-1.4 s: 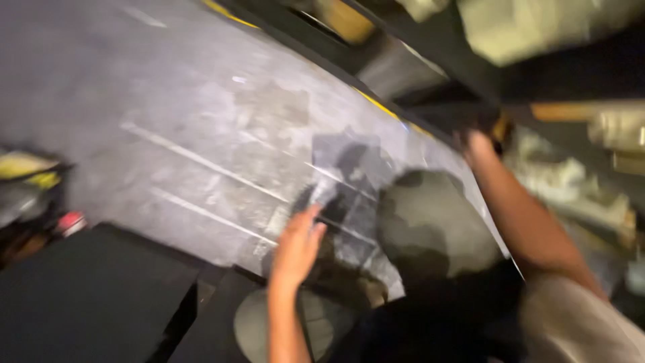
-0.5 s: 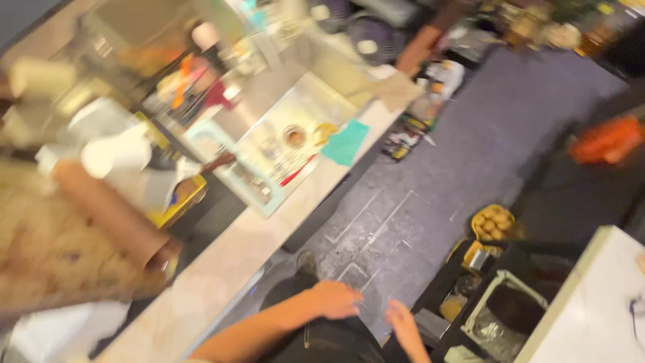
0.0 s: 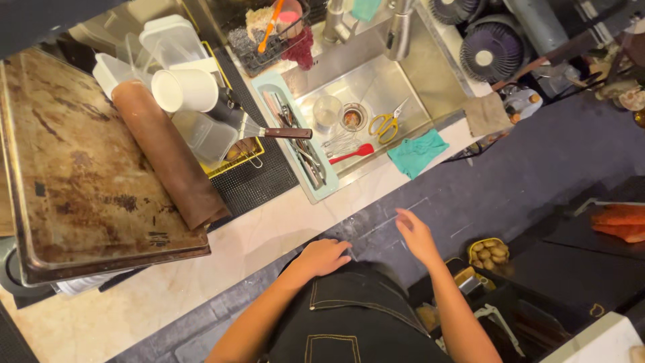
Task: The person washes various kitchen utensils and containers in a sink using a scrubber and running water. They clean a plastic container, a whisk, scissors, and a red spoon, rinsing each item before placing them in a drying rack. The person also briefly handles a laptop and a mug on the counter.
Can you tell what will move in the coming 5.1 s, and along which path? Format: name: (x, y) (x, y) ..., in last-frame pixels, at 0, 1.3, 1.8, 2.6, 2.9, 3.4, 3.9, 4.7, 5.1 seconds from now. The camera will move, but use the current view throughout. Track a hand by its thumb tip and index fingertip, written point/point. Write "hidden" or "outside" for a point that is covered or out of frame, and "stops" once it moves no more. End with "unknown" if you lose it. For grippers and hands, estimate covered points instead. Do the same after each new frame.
dark red mesh scrubber: (299, 50) (316, 72) (381, 103) (389, 54) (392, 36) (381, 95) (377, 91) (395, 113) (410, 96)
left hand: (348, 261)/(348, 248) (312, 75)/(306, 80) (361, 100)/(366, 95) (364, 11)/(360, 7) (377, 43)/(376, 25) (355, 96)/(368, 78) (355, 91)/(363, 77) (389, 104)/(380, 94) (399, 108)/(390, 105)
right hand: (399, 225)/(400, 212) (376, 94)/(372, 99) (377, 22)/(368, 26) (393, 14)/(388, 7) (397, 32)/(385, 13) (363, 51)/(360, 45) (370, 39)/(361, 41) (399, 99)/(383, 100) (410, 104)/(393, 106)

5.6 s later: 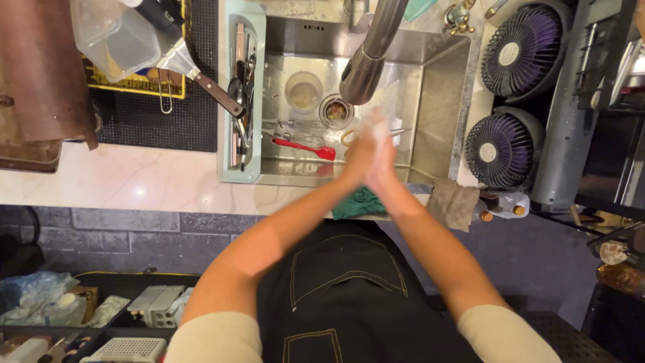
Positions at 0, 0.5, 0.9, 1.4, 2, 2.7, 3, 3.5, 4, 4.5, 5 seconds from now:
dark red mesh scrubber: (377, 131) (393, 142) (399, 158) (410, 159) (421, 138) hidden hidden hidden (344, 158) (365, 170) (351, 174)
clear plastic tub with blue label: (303, 92) (303, 92) (315, 93) (375, 141) (366, 135) (357, 170) (359, 171) (356, 172) (364, 165) (385, 181) (373, 190)
left hand: (377, 134)/(375, 119) (358, 132)/(344, 109) (326, 112)/(316, 71) (353, 126)/(338, 106) (367, 157)/(342, 116) (344, 186)/(376, 154) (342, 180)/(373, 160) (336, 187)/(367, 163) (344, 160)/(345, 123) (367, 180)/(365, 138) (361, 203)/(358, 148)
right hand: (381, 128)/(370, 121) (409, 124)/(389, 114) (416, 143)/(403, 132) (425, 149)/(417, 135) (435, 125)/(427, 114) (348, 178)/(341, 163) (346, 170)/(336, 159) (355, 152)/(337, 150) (356, 161)/(342, 154) (365, 195)/(357, 169) (360, 198)/(357, 159)

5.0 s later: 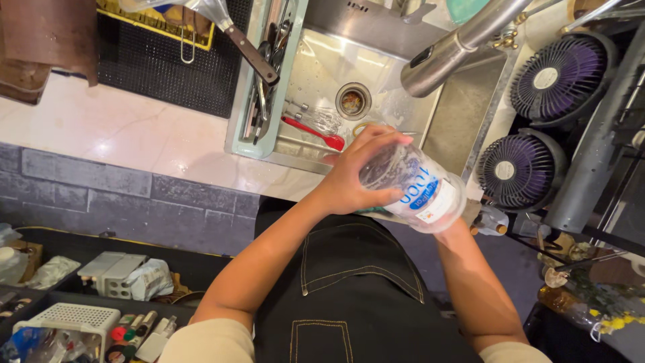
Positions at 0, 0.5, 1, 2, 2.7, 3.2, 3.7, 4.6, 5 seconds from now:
dark red mesh scrubber: (382, 167) (374, 181) (380, 194) (388, 164) (385, 167) (394, 177) (430, 158) (386, 139) (382, 144)
clear plastic tub with blue label: (413, 188) (403, 200) (400, 207) (397, 176) (397, 160) (405, 165) (382, 137) (379, 134) (381, 124)
left hand: (399, 199)/(408, 141) (381, 214)/(396, 155) (379, 228)/(397, 174) (381, 187)/(387, 134) (375, 154)/(384, 112) (385, 152)/(392, 114) (359, 138)/(357, 99) (369, 153)/(371, 112) (345, 120)/(342, 102)
right hand: (389, 194)/(390, 153) (371, 207)/(369, 163) (387, 189)/(380, 159) (382, 194)/(385, 154) (379, 175)/(375, 151) (384, 168)/(384, 146) (436, 139)/(417, 129) (387, 131)/(385, 114) (364, 145)/(379, 136)

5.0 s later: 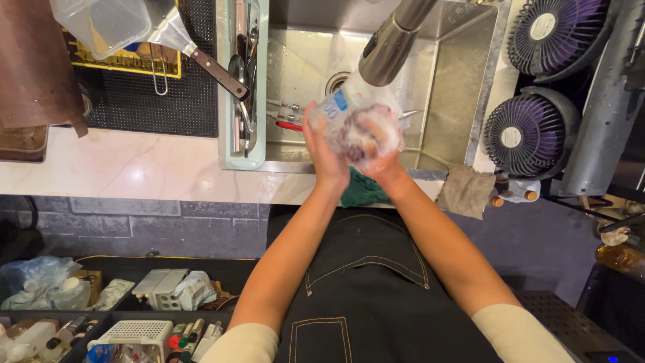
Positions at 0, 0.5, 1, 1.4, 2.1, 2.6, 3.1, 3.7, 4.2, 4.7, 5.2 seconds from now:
dark red mesh scrubber: (361, 136) (401, 112) (420, 129) (415, 147) (396, 90) (382, 97) (367, 108) (397, 96) (388, 124) (407, 95) (438, 91)
clear plastic tub with blue label: (353, 118) (352, 114) (304, 66) stops
metal wire whisk: (287, 110) (287, 110) (287, 110) (314, 109) (392, 111) (386, 111) (407, 109) (397, 130) (405, 105) (397, 133) (391, 137)
left hand: (321, 119)/(317, 100) (323, 104)/(317, 80) (307, 95)/(280, 69) (291, 116)/(289, 112) (377, 141)/(369, 129) (368, 139)/(363, 122) (367, 136)/(361, 153) (352, 159)/(347, 173) (366, 153)/(364, 159) (361, 164)/(359, 173) (352, 163)/(352, 173)
right hand: (345, 140)/(354, 130) (423, 91)/(403, 87) (446, 119)/(420, 108) (434, 135)/(415, 129) (385, 105)/(384, 90) (379, 105)/(375, 92) (403, 95)/(376, 86) (434, 81)/(415, 78) (373, 141)/(369, 125) (428, 75)/(410, 83) (464, 75)/(436, 77)

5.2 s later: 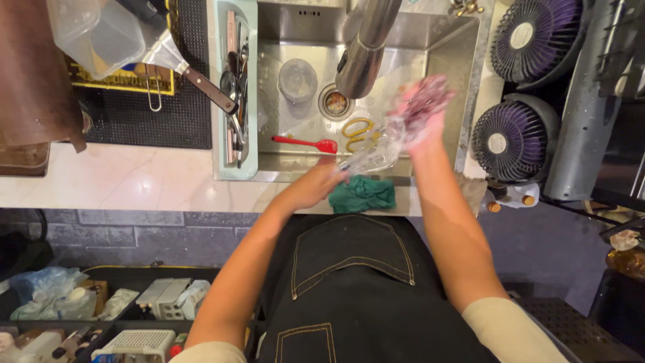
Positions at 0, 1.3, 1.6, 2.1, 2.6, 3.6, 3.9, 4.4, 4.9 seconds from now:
dark red mesh scrubber: (424, 102) (397, 144) (391, 138) (383, 118) (377, 115) (390, 115) (373, 117) (352, 118) (333, 150)
metal wire whisk: (377, 147) (318, 104) stops
red silicone spoon: (306, 143) (315, 149) (335, 131) (388, 115) (377, 132) (368, 138) (355, 140) (373, 108) (330, 123)
left hand: (342, 173)/(344, 183) (304, 156)/(296, 150) (322, 145)/(319, 143) (371, 145)/(368, 158) (368, 157)/(364, 154) (338, 165)/(349, 145) (347, 151)/(349, 162) (345, 148)/(348, 128) (328, 109)/(336, 110)
right hand: (449, 86)/(421, 88) (413, 130)/(393, 129) (397, 129)/(392, 126) (394, 98)/(385, 103) (396, 96)/(389, 85) (426, 93)/(400, 87) (380, 96)/(370, 94) (359, 109)/(339, 112) (325, 137)/(325, 130)

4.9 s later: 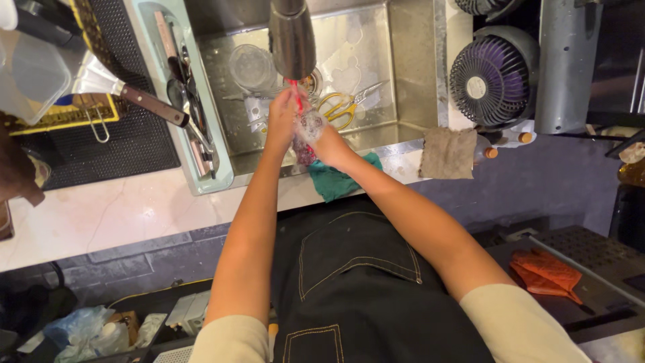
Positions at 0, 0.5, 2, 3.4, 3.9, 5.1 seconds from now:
dark red mesh scrubber: (307, 136) (375, 101) (341, 88) (318, 128) (319, 104) outside
red silicone spoon: (298, 109) (305, 85) (256, 156) stops
yellow-handled scissors: (347, 105) (347, 105) (326, 113) (300, 124) (310, 106) (222, 167)
left hand: (293, 94)/(302, 93) (295, 111)/(293, 107) (327, 133)/(314, 120) (299, 113)/(324, 118) (312, 105)/(322, 116) (249, 164)/(259, 179)
right hand: (295, 126)/(294, 118) (358, 117)/(366, 94) (347, 67)/(341, 72) (314, 120)/(308, 103) (321, 90)/(316, 78) outside

